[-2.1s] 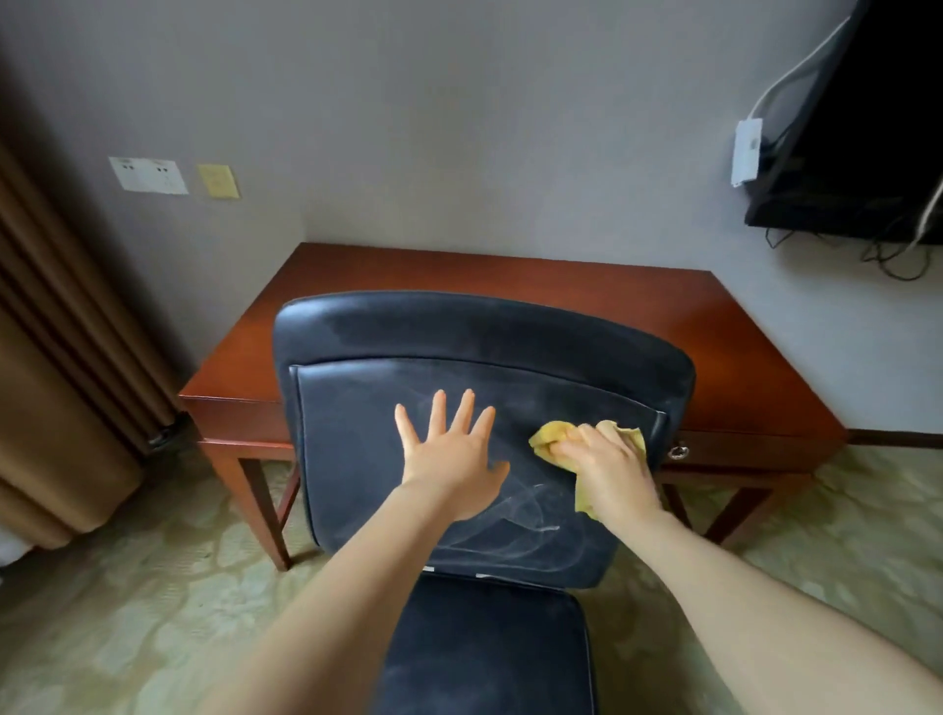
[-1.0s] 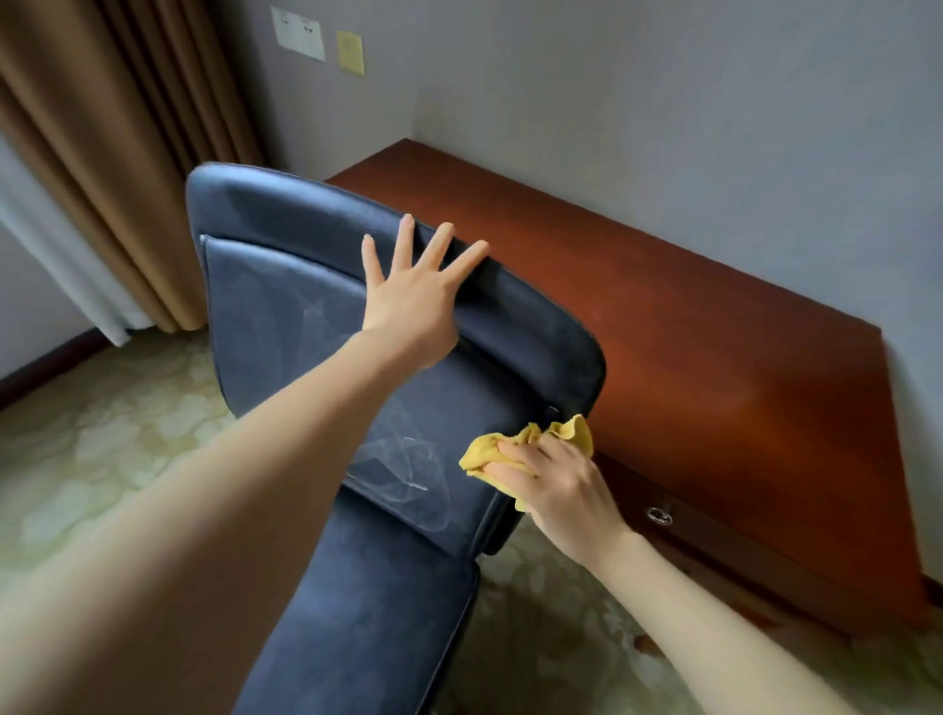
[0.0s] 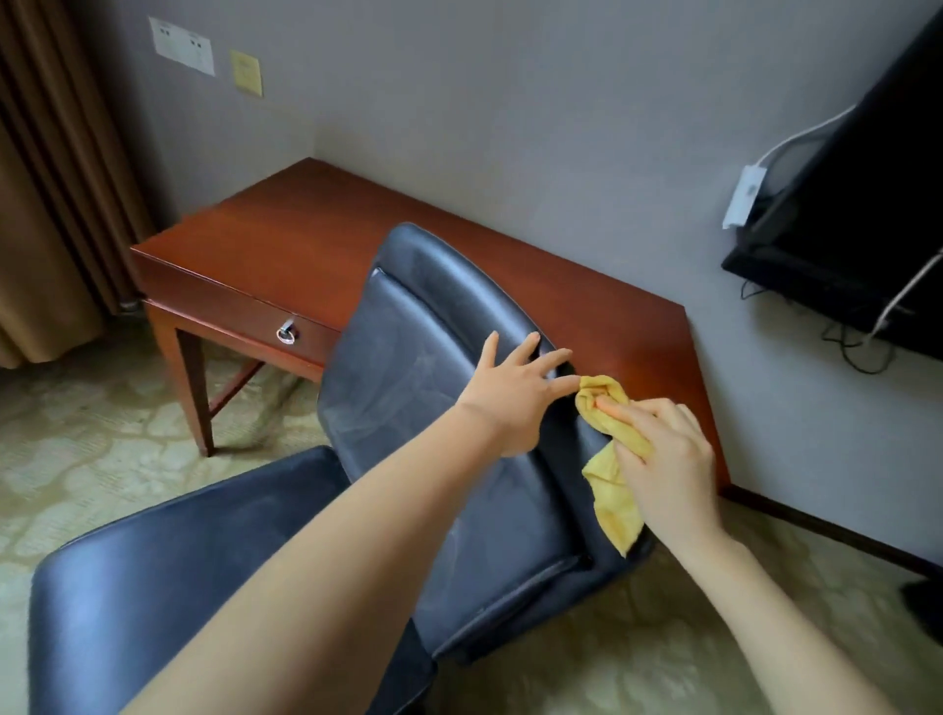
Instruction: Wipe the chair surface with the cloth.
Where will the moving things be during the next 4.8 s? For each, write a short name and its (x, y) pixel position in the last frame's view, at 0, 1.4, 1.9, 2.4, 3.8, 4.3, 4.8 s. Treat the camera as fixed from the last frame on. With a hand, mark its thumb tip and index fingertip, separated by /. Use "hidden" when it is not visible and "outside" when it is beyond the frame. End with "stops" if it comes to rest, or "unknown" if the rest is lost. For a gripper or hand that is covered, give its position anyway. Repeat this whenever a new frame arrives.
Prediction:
yellow cloth: (610, 450) (540, 369) (525, 489) (472, 391) (473, 383) (446, 326) (522, 523)
black leather swivel chair: (420, 501) (422, 530) stops
left hand: (519, 411)/(588, 366) (511, 512)/(511, 472) (427, 539)/(422, 470) (424, 484)/(411, 429) (422, 508)/(420, 439) (443, 521)/(422, 468) (412, 508)/(409, 450)
right hand: (621, 443)/(603, 401) (510, 432)/(513, 443) (526, 572)/(510, 592) (468, 427)/(466, 433) (474, 414)/(470, 421) (424, 361)/(420, 370) (551, 585)/(547, 601)

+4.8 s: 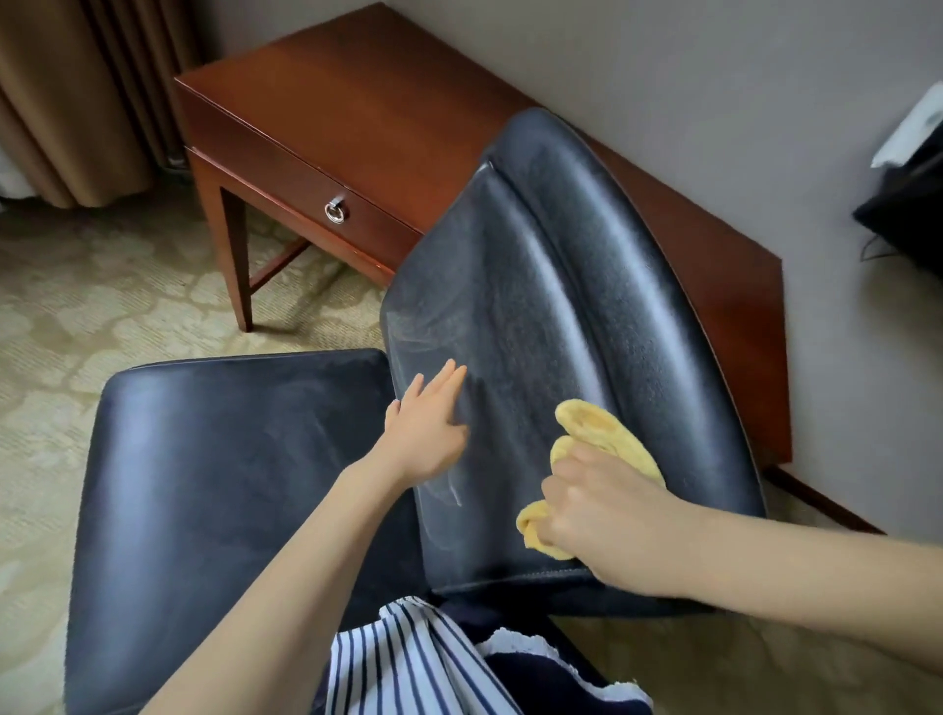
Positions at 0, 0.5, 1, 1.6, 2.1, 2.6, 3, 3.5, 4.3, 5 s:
yellow cloth: (586, 464) (650, 358) (631, 277) (674, 436) (525, 170) (513, 159) (495, 243) (566, 407) (551, 230) (464, 279)
left hand: (456, 421)/(460, 359) (517, 434)/(520, 362) (533, 426)/(523, 361) (535, 353)/(524, 288) (532, 351)/(529, 288) (523, 349)/(521, 285) (437, 377)/(425, 325) (460, 368)/(457, 317) (477, 379)/(465, 322) (402, 385)/(385, 344)
right hand: (607, 536)/(604, 554) (645, 390)/(632, 416) (633, 306)/(620, 318) (689, 456)/(664, 492) (552, 157)/(530, 179) (468, 194)/(454, 197) (469, 280)/(455, 285) (556, 457)/(540, 477) (512, 267)/(499, 281) (442, 317)/(435, 317)

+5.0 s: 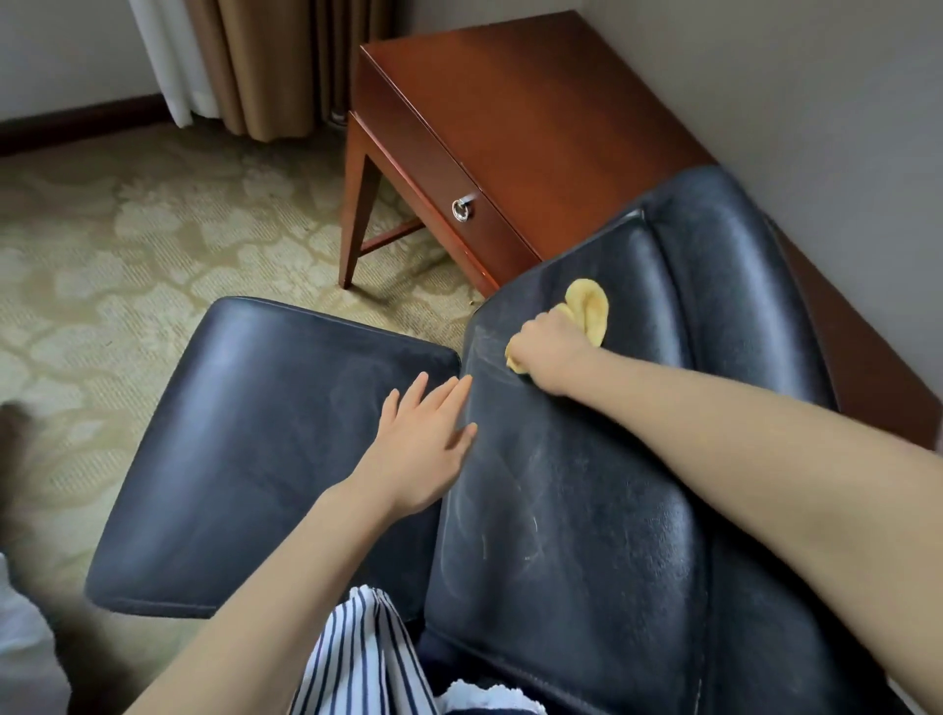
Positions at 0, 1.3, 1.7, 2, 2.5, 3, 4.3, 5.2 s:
yellow cloth: (567, 321) (757, 376) (780, 370) (772, 401) (698, 385) (700, 350) (732, 268) (658, 564)
left hand: (469, 418)/(465, 367) (668, 364)/(683, 371) (730, 291)/(722, 340) (676, 380)/(711, 390) (696, 300)/(720, 327) (667, 261)/(719, 249) (561, 479)/(556, 407) (510, 444)/(555, 388)
right hand: (532, 353)/(524, 350) (861, 327)/(796, 259) (877, 338)/(827, 276) (885, 346)/(821, 305) (807, 370)/(831, 286) (789, 298)/(751, 290) (669, 282)/(651, 284) (652, 666)/(637, 671)

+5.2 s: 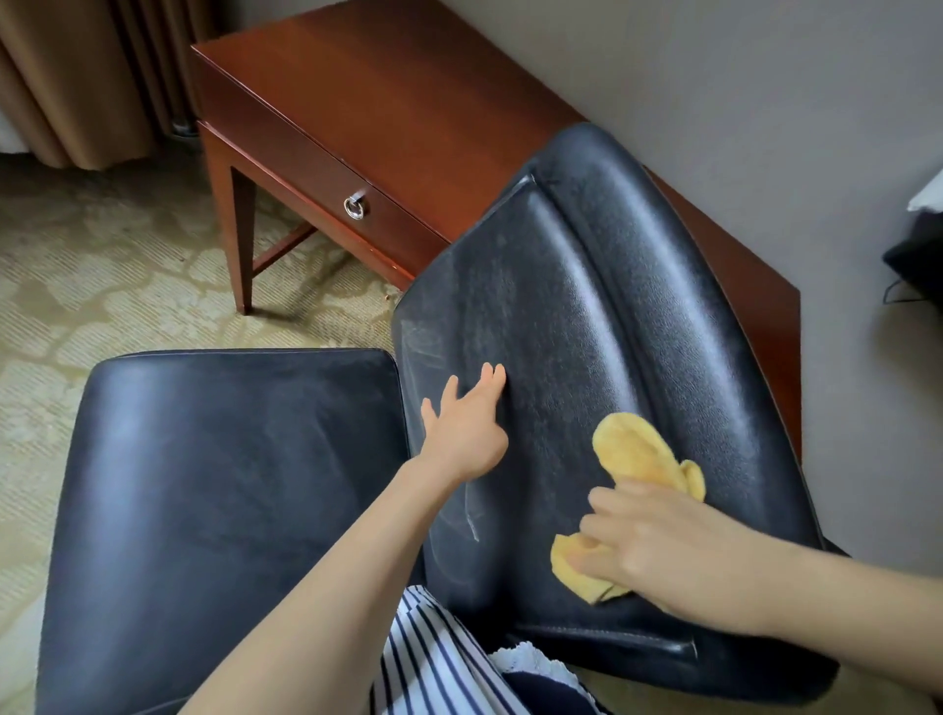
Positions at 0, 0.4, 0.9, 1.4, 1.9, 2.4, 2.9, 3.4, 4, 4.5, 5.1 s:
yellow cloth: (626, 494) (594, 265) (503, 208) (482, 349) (560, 541) (590, 380) (500, 221) (471, 391) (623, 524) (505, 257) (416, 341)
left hand: (470, 429)/(496, 365) (464, 427)/(492, 360) (457, 439)/(486, 363) (408, 449)/(431, 388) (442, 468)/(478, 406) (465, 477)/(507, 409) (426, 495)/(456, 431) (382, 486)/(407, 419) (471, 456)/(488, 379) (447, 437)/(487, 380) (406, 445)/(436, 409)
right hand: (643, 581)/(633, 590) (569, 292)/(550, 303) (461, 229)/(461, 228) (466, 393)/(458, 386) (557, 601)/(550, 603) (559, 400)/(549, 418) (468, 246)/(462, 242) (457, 432)/(457, 428) (636, 601)/(606, 599) (490, 265)/(478, 274) (403, 370)/(401, 365)

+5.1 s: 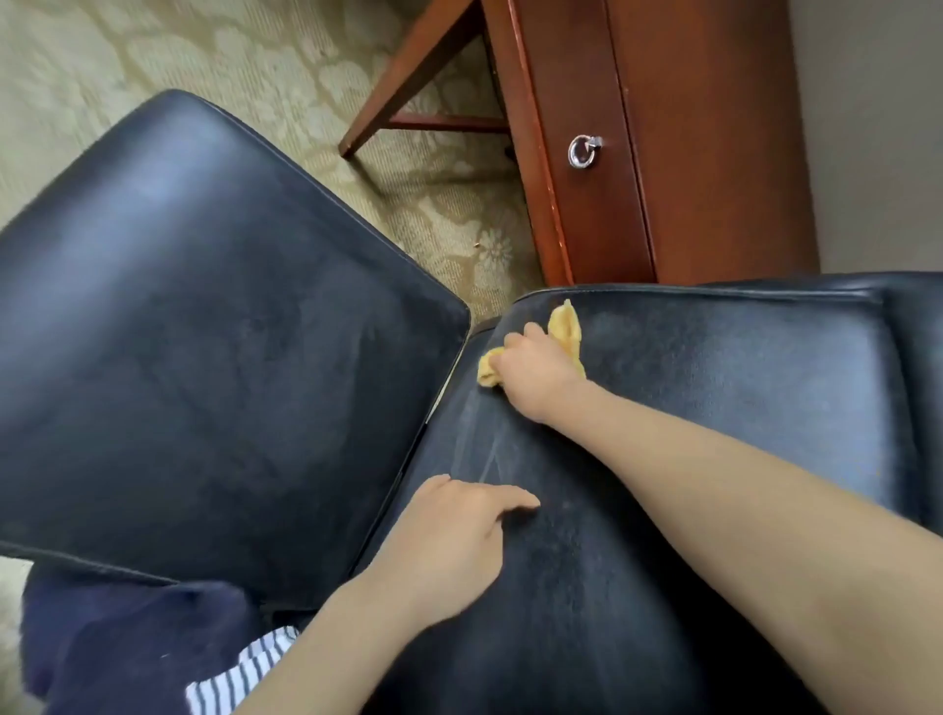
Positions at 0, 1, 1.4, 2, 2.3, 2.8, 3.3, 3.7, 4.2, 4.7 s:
yellow cloth: (541, 348) (769, 394) (636, 301) (545, 596) (800, 574) (690, 277) (514, 325) (467, 482) (626, 439) (538, 300)
left hand: (489, 491)/(550, 472) (520, 500)/(568, 442) (502, 502)/(543, 450) (573, 437)/(580, 379) (651, 541)/(592, 415) (599, 528)/(554, 421) (424, 464)/(418, 416) (409, 468)/(433, 422) (453, 504)/(490, 466) (455, 516)/(494, 471)
right hand: (506, 368)/(502, 357) (746, 405)/(714, 393) (565, 313)/(584, 304) (486, 642)/(501, 615) (733, 614)/(723, 611) (655, 281)/(644, 280) (469, 361)/(471, 349) (409, 534)/(413, 518) (591, 471)/(571, 465) (499, 331)/(500, 318)

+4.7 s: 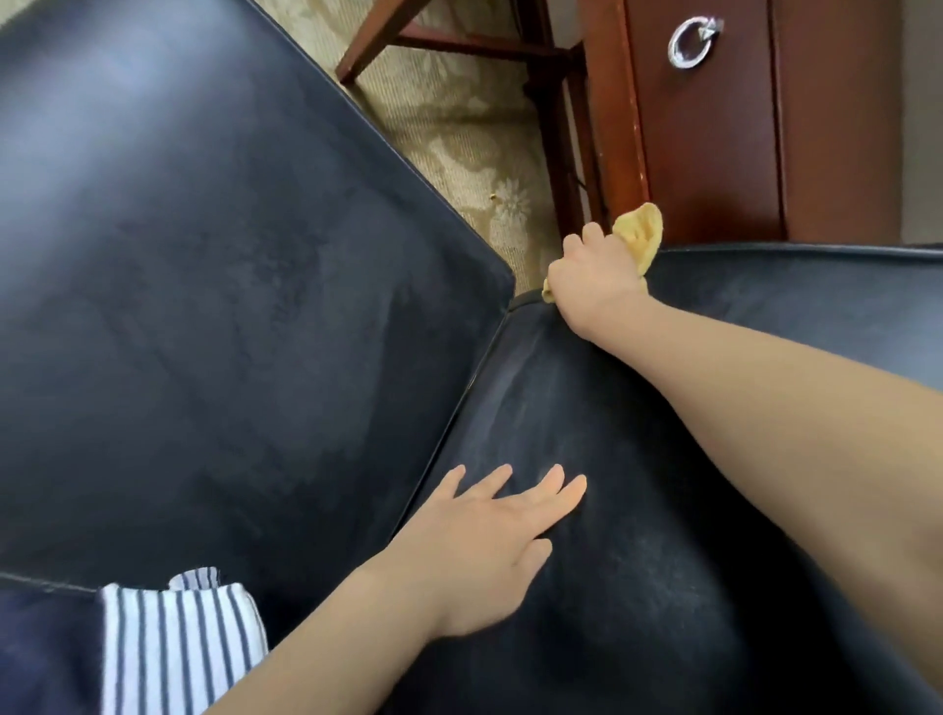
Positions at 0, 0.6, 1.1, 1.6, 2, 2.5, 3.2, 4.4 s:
yellow cloth: (619, 248) (603, 417) (768, 301) (645, 438) outside (605, 397) (469, 711) (452, 571)
left hand: (540, 528)/(589, 468) (561, 569)/(589, 488) (574, 625)/(589, 515) (528, 641)/(537, 538) outside/(468, 601) outside/(408, 570) outside/(352, 581) outside/(327, 603)
right hand: (566, 287)/(564, 272) (554, 453)/(545, 455) (723, 315)/(689, 308) (592, 470)/(570, 448) outside (571, 408)/(551, 397) outside (380, 635)/(379, 602)

